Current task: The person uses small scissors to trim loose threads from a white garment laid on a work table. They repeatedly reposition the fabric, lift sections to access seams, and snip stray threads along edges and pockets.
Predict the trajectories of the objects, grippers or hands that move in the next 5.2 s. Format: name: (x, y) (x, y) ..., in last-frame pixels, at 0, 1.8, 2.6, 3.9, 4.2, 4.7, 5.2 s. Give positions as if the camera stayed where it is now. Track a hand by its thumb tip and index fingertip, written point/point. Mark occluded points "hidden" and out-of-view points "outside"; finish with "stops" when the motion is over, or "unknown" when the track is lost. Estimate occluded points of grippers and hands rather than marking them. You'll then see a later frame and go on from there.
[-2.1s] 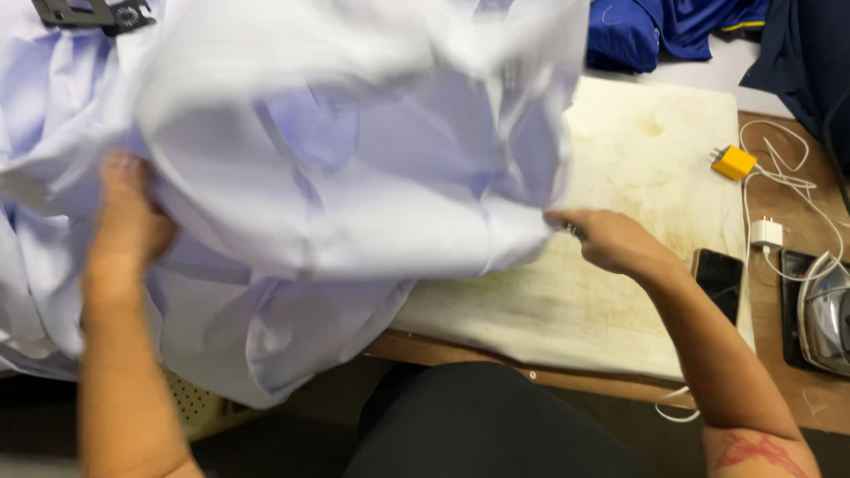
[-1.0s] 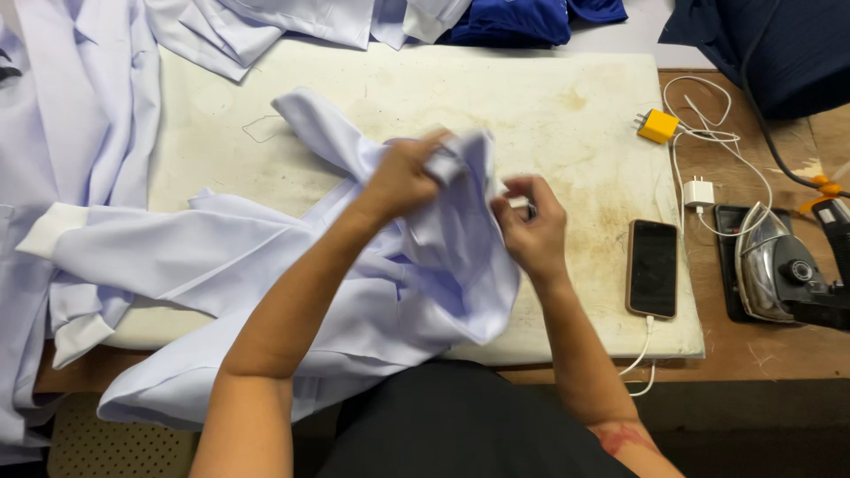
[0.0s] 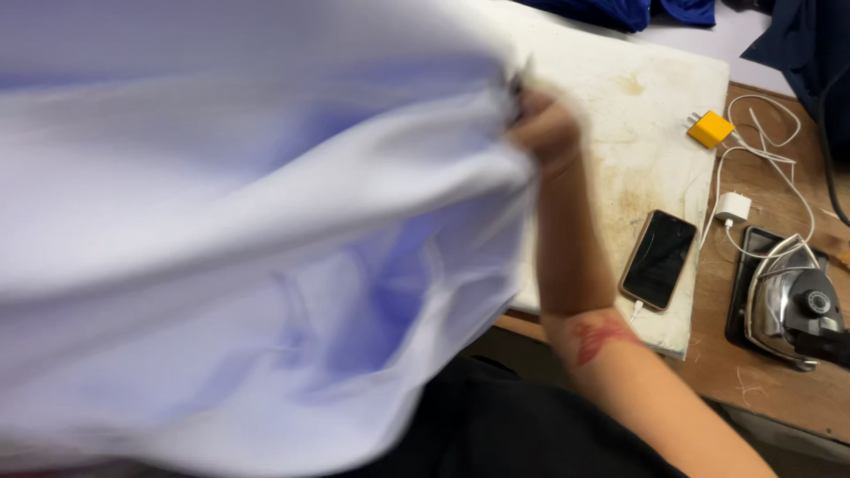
white garment with pockets: (266, 226) (400, 237) (387, 246) (391, 239) (391, 240) (391, 240) (384, 232)
small blue thread scissors: (519, 85) (611, 152) (473, 215) (394, 162) (398, 161) (378, 149) (368, 155)
left hand: (253, 168)/(217, 121) (320, 144)/(341, 109) (85, 137)/(108, 143) (376, 151)/(371, 154) (359, 122)/(357, 127) (339, 156)/(342, 151) (338, 154)/(342, 144)
right hand: (506, 156)/(503, 140) (596, 153)/(608, 156) (462, 215)/(472, 190) (395, 165)/(402, 165) (397, 162)/(406, 163) (374, 154)/(378, 156) (363, 160)/(372, 159)

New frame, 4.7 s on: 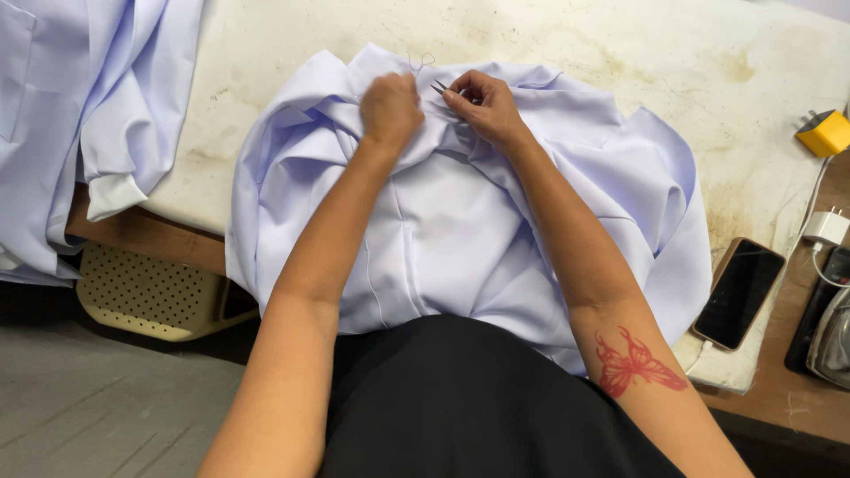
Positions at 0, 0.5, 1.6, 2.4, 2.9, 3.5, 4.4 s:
white garment with pockets: (458, 199) (453, 192) (471, 215) stops
small blue thread scissors: (449, 92) (438, 99) (491, 86) (441, 107) (429, 107) (446, 95) (437, 86)
left hand: (403, 98)/(407, 93) (403, 96)/(409, 84) (273, 11)/outside (414, 82)/(421, 66) (413, 72)/(410, 76) (292, 17)/(292, 26) (264, 40)/(261, 31)
right hand: (444, 98)/(449, 100) (432, 106)/(442, 104) (494, 90)/(494, 97) (444, 111)/(457, 115) (433, 112)/(446, 119) (448, 102)/(454, 108) (440, 85)/(443, 91)

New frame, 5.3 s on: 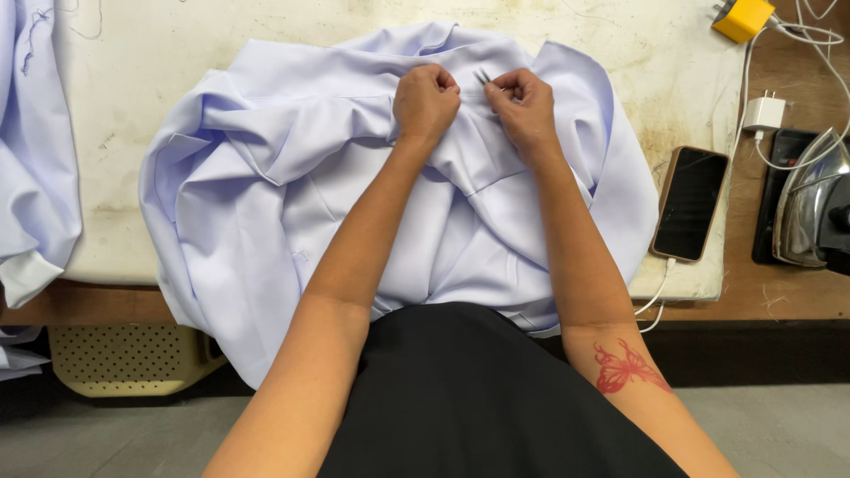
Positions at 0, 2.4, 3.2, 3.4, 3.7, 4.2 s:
white garment with pockets: (425, 206) (374, 159) (351, 173) (344, 184) (358, 185) (350, 201)
small blue thread scissors: (489, 82) (459, 72) (543, 255) (559, 255) (416, 163) (350, 169)
left hand: (455, 87)/(452, 91) (130, 144)/(36, 84) (289, 245)/(296, 203) (285, 196)/(287, 177) (321, 177)/(323, 175) (315, 165)/(315, 163)
right hand: (487, 87)/(492, 89) (475, 39)/outside (554, 250)/(527, 212) (567, 258)/(535, 225) (401, 178)/(411, 160) (343, 176)/(360, 170)

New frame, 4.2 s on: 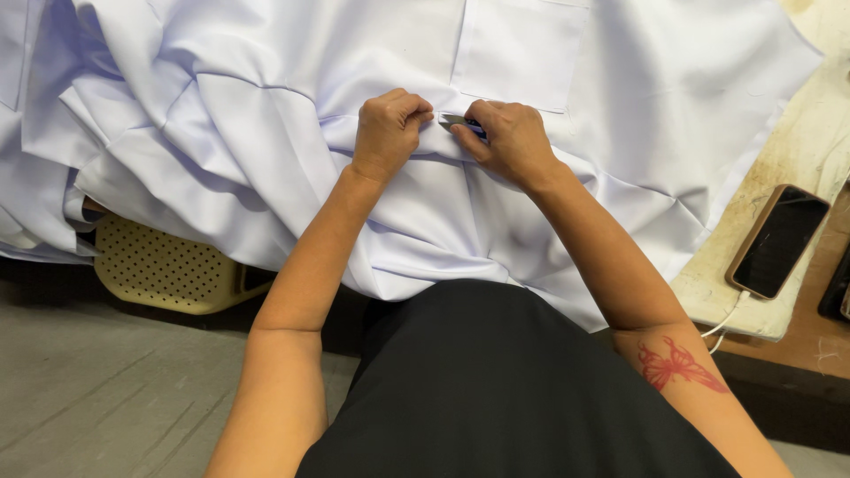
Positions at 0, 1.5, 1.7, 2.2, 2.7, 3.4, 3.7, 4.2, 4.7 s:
white garment with pockets: (432, 159) (458, 141) (458, 141) (458, 141) (458, 141) (451, 141) (445, 119) (454, 129) (450, 127)
small blue thread scissors: (464, 125) (520, 22) (501, 3) (566, 18) (822, 213) (736, 255) (788, 148) (796, 137) (774, 126)
left hand: (426, 111)/(426, 110) outside outside outside (232, 11)/outside (428, 89)/(438, 70) (670, 130)/(696, 116) (754, 60)/(757, 59) (782, 67)/(777, 67)
right hand: (455, 130)/(472, 128) (508, 25)/(523, 25) (494, 6)/(509, 14) (559, 10)/(561, 24) (791, 196)/(817, 210) (733, 250)/(736, 255) (784, 132)/(778, 139) (810, 136)/(786, 131) (769, 120)/(771, 123)

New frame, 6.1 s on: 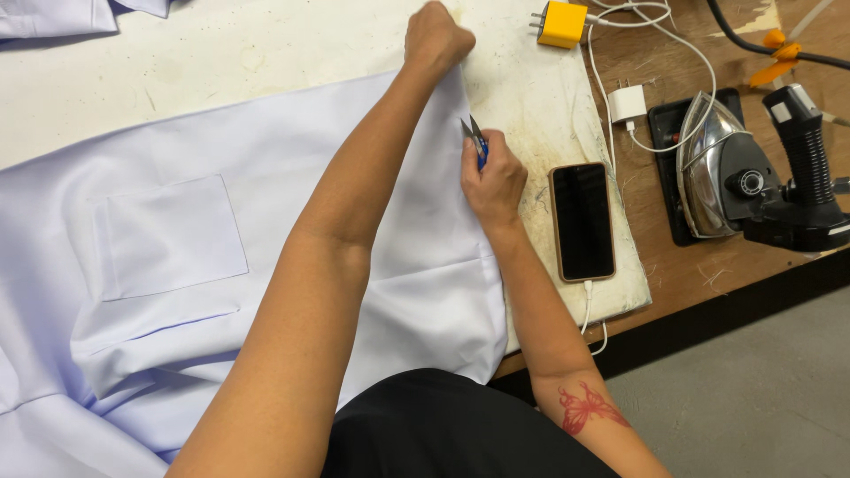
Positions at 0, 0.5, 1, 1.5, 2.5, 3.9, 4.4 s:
white garment with pockets: (232, 299) (229, 293) (231, 291) (224, 296) (240, 405) (228, 453) (228, 453)
small blue thread scissors: (477, 142) (465, 74) (469, 71) (478, 79) (522, 308) (355, 323) (335, 323)
left hand: (454, 37)/(448, 39) (447, 33)/(447, 34) (444, 34)/(442, 36) (444, 33)/(453, 28) outside/(125, 448) (296, 310)/(298, 316) (304, 318)/(297, 315)
right hand: (470, 138)/(479, 138) (459, 74)/(468, 78) (462, 72)/(471, 78) (469, 75)/(476, 84) (509, 312)/(525, 309) (356, 324)/(366, 326) (328, 329)/(342, 321)

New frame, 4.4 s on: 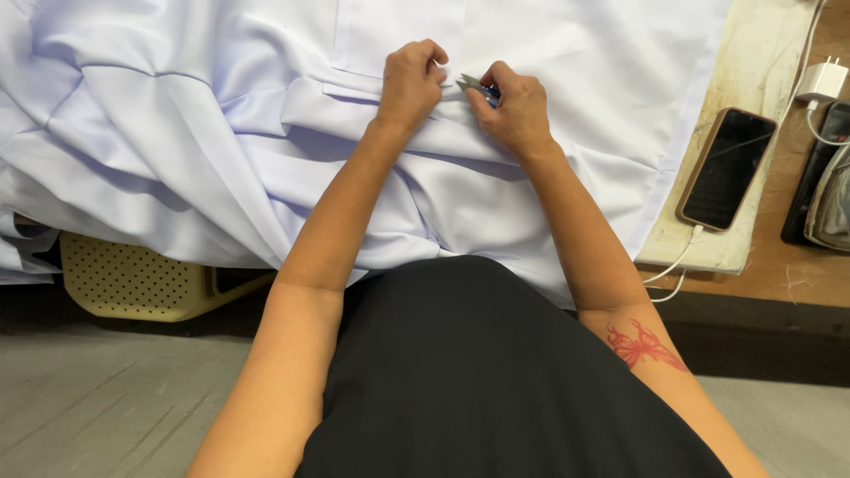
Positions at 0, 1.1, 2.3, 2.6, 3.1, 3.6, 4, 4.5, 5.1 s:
white garment with pockets: (359, 133) (359, 133) (359, 133) (359, 133) (359, 133) (345, 150) (337, 150) (330, 146) (350, 140)
small blue thread scissors: (479, 89) (487, 70) (469, 117) (467, 120) (480, 85) (446, 122) (427, 134) (427, 132) (567, 123)
left hand: (445, 75)/(441, 67) (438, 64)/(434, 70) (453, 99)/(451, 103) (437, 80)/(433, 86) (316, 118)/(336, 111) (402, 133)/(404, 137) (403, 133)/(404, 136) (406, 130)/(407, 134) (190, 192)/(131, 143)
right hand: (470, 92)/(487, 91) (486, 73)/(493, 80) (472, 124)/(483, 123) (474, 121)/(484, 124) (461, 86)/(478, 86) (433, 120)/(444, 122) (429, 140)/(445, 140) (429, 138)/(444, 141) (576, 137)/(578, 129)

